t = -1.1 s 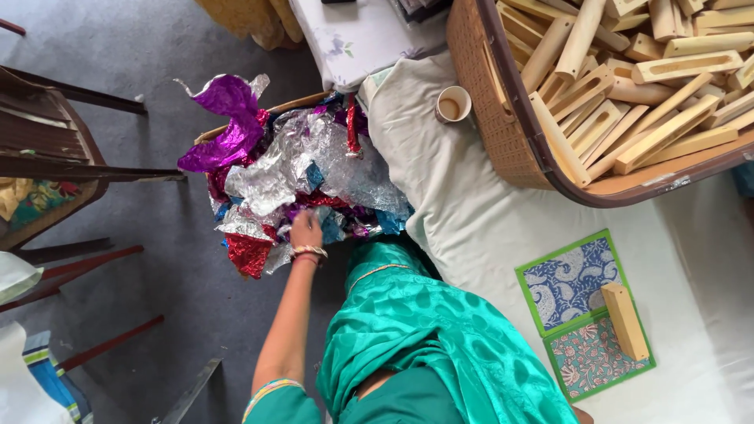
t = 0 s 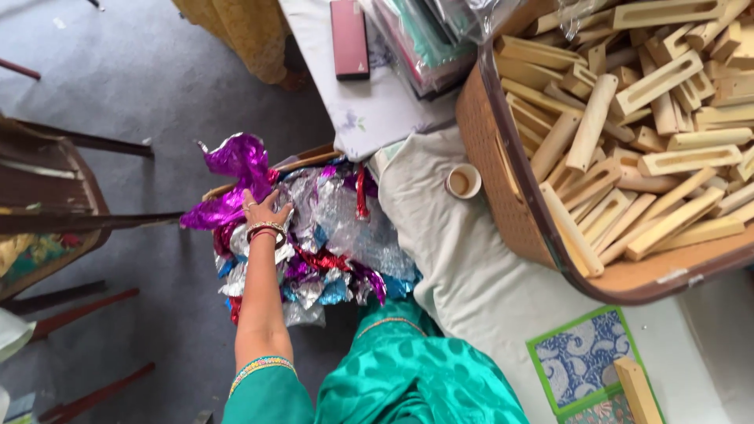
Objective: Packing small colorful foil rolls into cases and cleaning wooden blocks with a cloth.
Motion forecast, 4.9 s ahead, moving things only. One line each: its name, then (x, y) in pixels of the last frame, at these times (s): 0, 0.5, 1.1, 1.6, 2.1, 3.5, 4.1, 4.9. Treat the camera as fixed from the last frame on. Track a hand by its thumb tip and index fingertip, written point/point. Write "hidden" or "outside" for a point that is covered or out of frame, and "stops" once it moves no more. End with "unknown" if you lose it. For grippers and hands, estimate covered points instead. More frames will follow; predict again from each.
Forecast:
large purple foil sheet: (242, 171) (324, 211) (424, 289) (472, 275) (465, 282) (374, 260) (343, 198) (316, 167)
left hand: (290, 204)/(274, 188) (359, 267)/(349, 243) (382, 314)/(366, 297) (397, 254)/(376, 236) (387, 261)/(385, 255) (346, 285)/(342, 279) (354, 284)/(346, 273) (343, 266)/(333, 243)

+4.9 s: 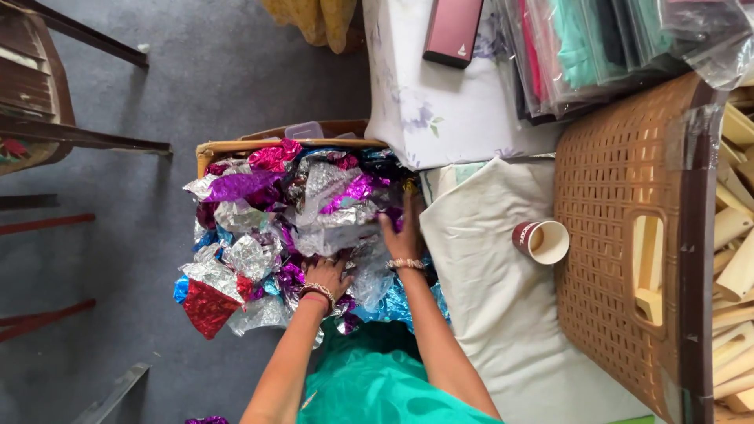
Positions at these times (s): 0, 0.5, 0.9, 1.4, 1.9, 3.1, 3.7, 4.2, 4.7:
large purple foil sheet: (353, 194) (333, 244) stops
square blue foil sheet: (398, 303) (409, 259) (406, 255) (422, 255) (464, 251) (387, 234) (454, 250) (476, 273) (491, 314)
ragged blue and silver foil piece: hidden hidden hidden hidden (385, 282) (279, 267) (332, 257) (317, 262) (335, 261)
left hand: (352, 278)/(345, 249) (339, 279)/(338, 258) (340, 280)/(340, 258) (346, 274)/(341, 257) (330, 264)/(348, 253) (247, 291)/(250, 281) (319, 254)/(274, 239) (415, 293)/(414, 253) (355, 255)/(353, 251)
right hand: (380, 216)/(395, 200) (386, 249)/(390, 239) (394, 259)/(407, 267) (462, 284)/(460, 275) (465, 294)/(472, 278) (410, 271)/(399, 250) (475, 270)/(470, 258) (497, 300)/(499, 276) (520, 345)/(525, 319)

